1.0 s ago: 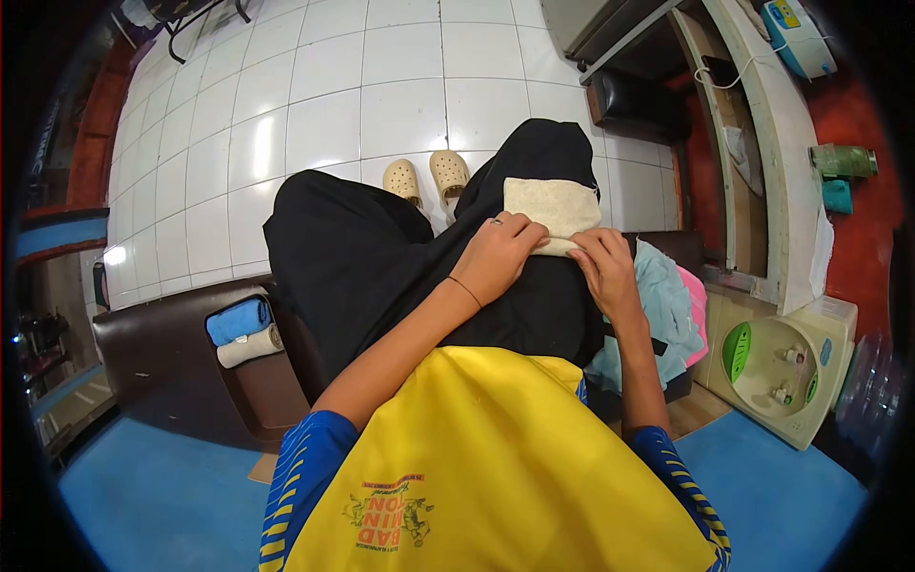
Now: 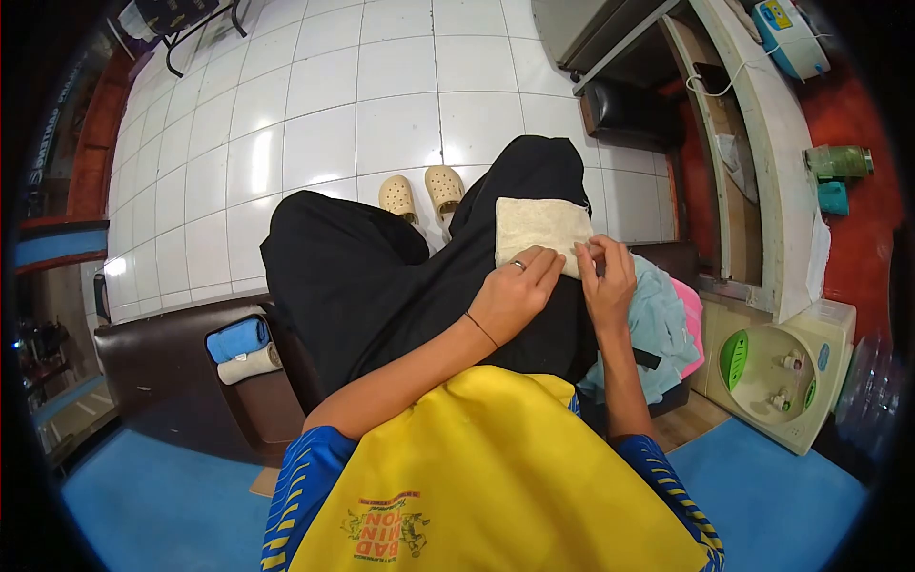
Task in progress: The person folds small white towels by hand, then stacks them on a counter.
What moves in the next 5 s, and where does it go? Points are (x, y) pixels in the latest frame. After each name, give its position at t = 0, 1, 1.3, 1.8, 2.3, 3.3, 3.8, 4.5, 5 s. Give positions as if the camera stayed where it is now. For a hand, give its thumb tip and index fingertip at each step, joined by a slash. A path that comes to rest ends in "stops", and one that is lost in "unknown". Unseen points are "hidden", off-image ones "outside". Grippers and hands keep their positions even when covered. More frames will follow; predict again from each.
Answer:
small cream towel: (543, 236) (542, 246) (542, 243) (547, 243) (549, 241) (546, 233) (558, 236) (503, 267) (263, 373)
left hand: (544, 283)/(558, 259) (551, 276)/(559, 260) (550, 273)/(553, 245) (549, 270)/(552, 228) (547, 270)/(540, 244) (550, 225)/(546, 217) (549, 237)/(539, 225) (485, 280)/(477, 260) (256, 377)/(248, 365)
right hand: (581, 248)/(588, 251) (571, 273)/(570, 259) (566, 268)/(570, 238) (565, 274)/(564, 249) (570, 268)/(568, 244) (570, 240)/(569, 226) (577, 232)/(573, 230) (533, 276)/(528, 248) (289, 360)/(282, 347)

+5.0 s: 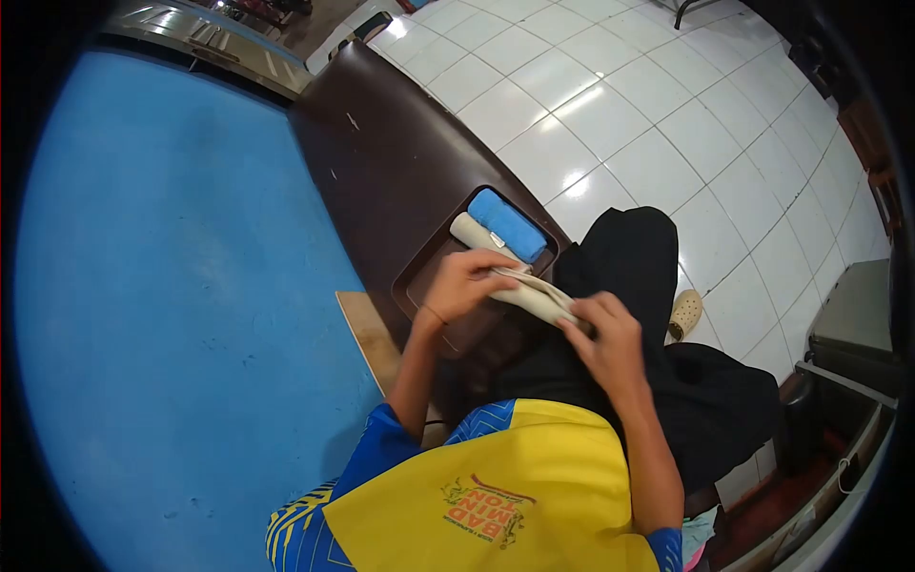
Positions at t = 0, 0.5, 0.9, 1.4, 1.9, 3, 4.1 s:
small cream towel: (532, 296) (495, 347) (507, 352) (475, 285) (473, 272) (474, 270) (474, 263)
left hand: (517, 285)/(519, 268) (493, 358)/(500, 319) (526, 370)/(528, 347) (486, 305)/(503, 294) (481, 288)/(498, 279) (473, 275)/(457, 240) (482, 256)/(474, 245)
right hand: (569, 324)/(580, 313) (521, 340)/(520, 325) (534, 353)/(531, 337) (501, 312)/(506, 301) (501, 295)/(507, 292) (506, 305)/(506, 293) (499, 304)/(509, 283)

